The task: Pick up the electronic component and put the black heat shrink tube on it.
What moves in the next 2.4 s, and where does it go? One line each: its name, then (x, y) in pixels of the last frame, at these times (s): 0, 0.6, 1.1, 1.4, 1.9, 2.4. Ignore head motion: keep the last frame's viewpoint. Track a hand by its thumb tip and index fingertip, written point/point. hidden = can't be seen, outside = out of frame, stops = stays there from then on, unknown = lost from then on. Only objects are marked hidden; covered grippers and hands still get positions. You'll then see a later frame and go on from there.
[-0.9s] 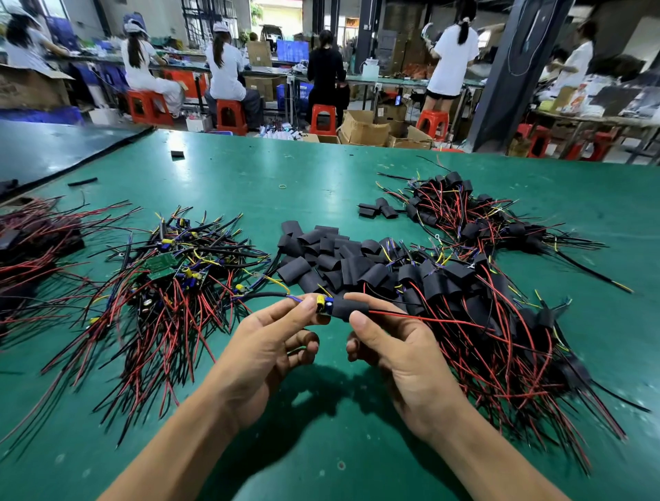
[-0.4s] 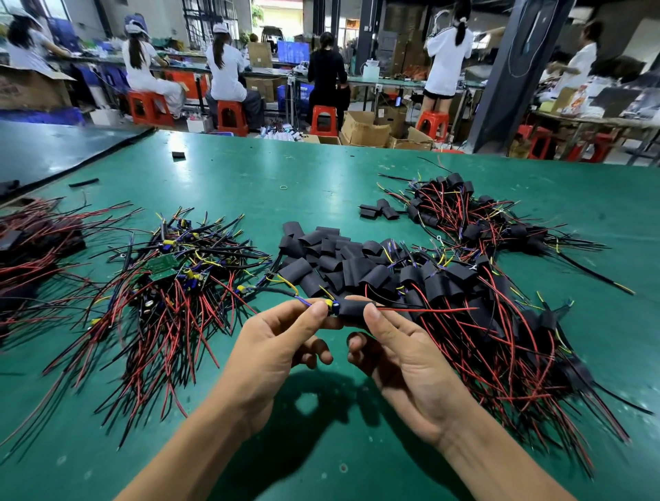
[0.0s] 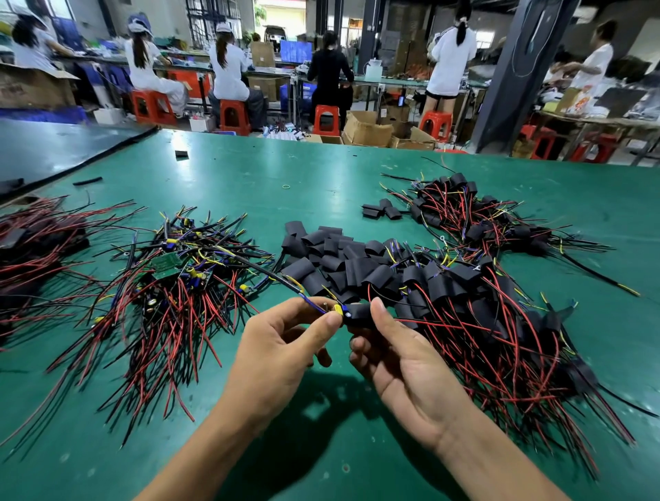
small circuit board with red, black and yellow wires: (343, 312) (345, 314) (347, 319) (341, 323) (354, 337) (389, 329)
black heat shrink tube: (360, 314) (354, 317) (349, 320) (344, 323) hidden hidden
left hand: (339, 318)/(341, 308) (337, 317)/(343, 306) (339, 322)/(349, 307) (329, 322)/(339, 314) (347, 347)/(363, 343) (334, 347)/(351, 338)
right hand: (369, 307)/(347, 312) (360, 313)/(338, 312) (347, 324)/(334, 318) (338, 326)/(333, 344) (337, 338)/(329, 349) (390, 345)/(371, 331)

